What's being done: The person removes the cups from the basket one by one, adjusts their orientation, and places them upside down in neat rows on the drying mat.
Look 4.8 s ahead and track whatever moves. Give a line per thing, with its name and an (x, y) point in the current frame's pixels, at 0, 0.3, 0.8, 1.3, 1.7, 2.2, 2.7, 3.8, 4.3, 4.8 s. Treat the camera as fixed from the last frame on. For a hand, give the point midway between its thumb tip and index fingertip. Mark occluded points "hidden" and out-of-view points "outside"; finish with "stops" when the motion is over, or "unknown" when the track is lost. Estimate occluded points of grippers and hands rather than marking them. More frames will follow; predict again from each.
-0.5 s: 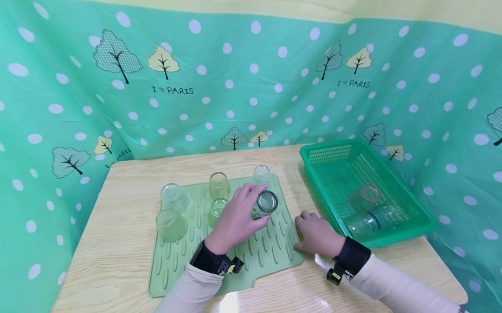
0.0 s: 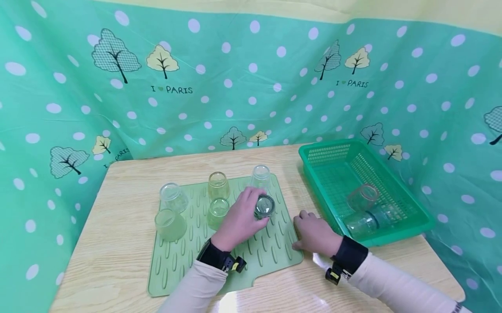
left hand: (265, 207) (265, 209) (266, 210) (269, 204) (266, 199) (266, 200) (252, 189) (151, 175) stops
right hand: (293, 238) (293, 238) (294, 239) (293, 239) (293, 238) (286, 235) (339, 175) unknown

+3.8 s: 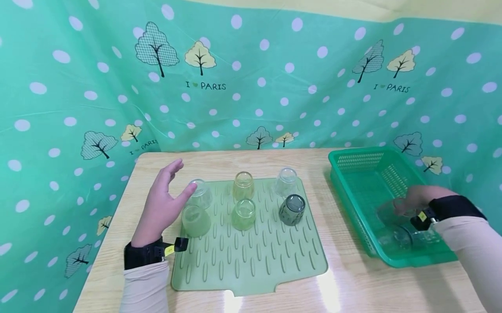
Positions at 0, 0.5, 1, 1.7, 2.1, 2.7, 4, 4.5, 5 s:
pink glass cup: hidden (390, 209) (388, 206) (386, 200) (387, 199) (400, 176) (272, 235) (246, 248) (203, 255)
left hand: (183, 172) (188, 172) (185, 171) (184, 168) (186, 168) (220, 183) (276, 235) (250, 244) (206, 250)

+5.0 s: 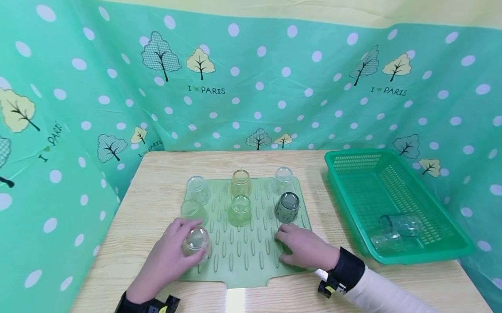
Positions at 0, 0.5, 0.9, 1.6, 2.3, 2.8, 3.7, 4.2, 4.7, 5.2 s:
blue glass cup: (400, 224) (400, 224) (400, 224) (400, 224) (400, 224) (400, 224) (400, 224) (396, 219) (393, 217) (388, 213)
left hand: (200, 238) (197, 241) (192, 242) (204, 204) (223, 169) (230, 173) (235, 172) (213, 167) (193, 169) (193, 172)
right hand: (276, 251) (275, 251) (267, 253) (270, 192) (272, 167) (280, 172) (405, 219) (398, 223) (394, 221) (390, 216)

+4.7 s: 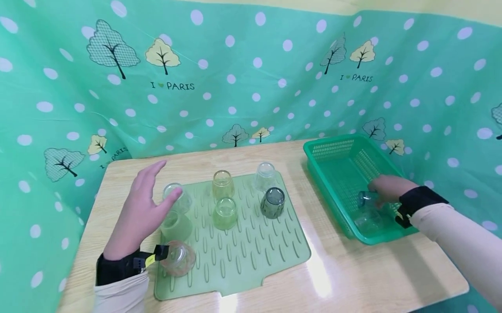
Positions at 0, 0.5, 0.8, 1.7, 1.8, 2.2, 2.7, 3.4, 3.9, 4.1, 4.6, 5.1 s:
blue glass cup: (371, 200) (364, 196) (360, 192) (354, 182) (352, 180) (352, 179) (348, 178) (340, 160) (298, 176) (267, 208) (241, 241) (230, 247)
right hand: (372, 203) (368, 199) (365, 196) (357, 182) (355, 182) (350, 181) (349, 181) (344, 158) (303, 182) (272, 208) (241, 240) (242, 244)

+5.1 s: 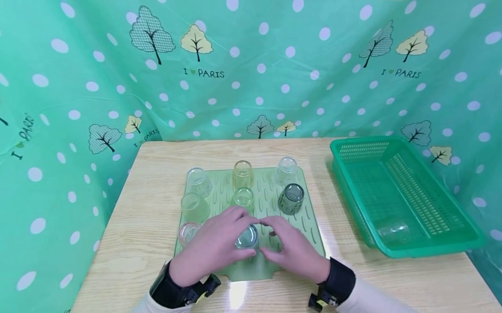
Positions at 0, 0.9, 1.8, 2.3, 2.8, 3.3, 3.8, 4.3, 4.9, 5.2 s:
blue glass cup: (246, 237) (249, 241) (246, 243) (245, 247) stops
clear pale green glass cup: (394, 232) (394, 232) (384, 220) (379, 213) (378, 207) (376, 203) (376, 202) stops
left hand: (256, 240) (256, 246) (250, 247) (248, 252) (250, 252) (217, 200) (190, 170) (192, 172) stops
right hand: (257, 236) (378, 191) (379, 230) (372, 217) (368, 215) (366, 209) (365, 208) stops

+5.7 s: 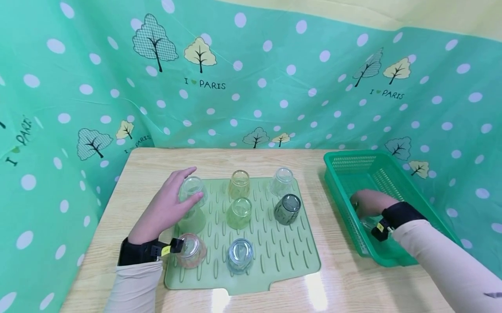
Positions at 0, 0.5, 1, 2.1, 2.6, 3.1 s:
clear pale green glass cup: (362, 209) (365, 209) (368, 197) (334, 204) (296, 235) (292, 246)
left hand: (195, 181) (196, 181) (194, 187) (194, 187) (222, 197) (242, 209)
right hand: (354, 213) (354, 213) (363, 199) (341, 207) (301, 236) (295, 245)

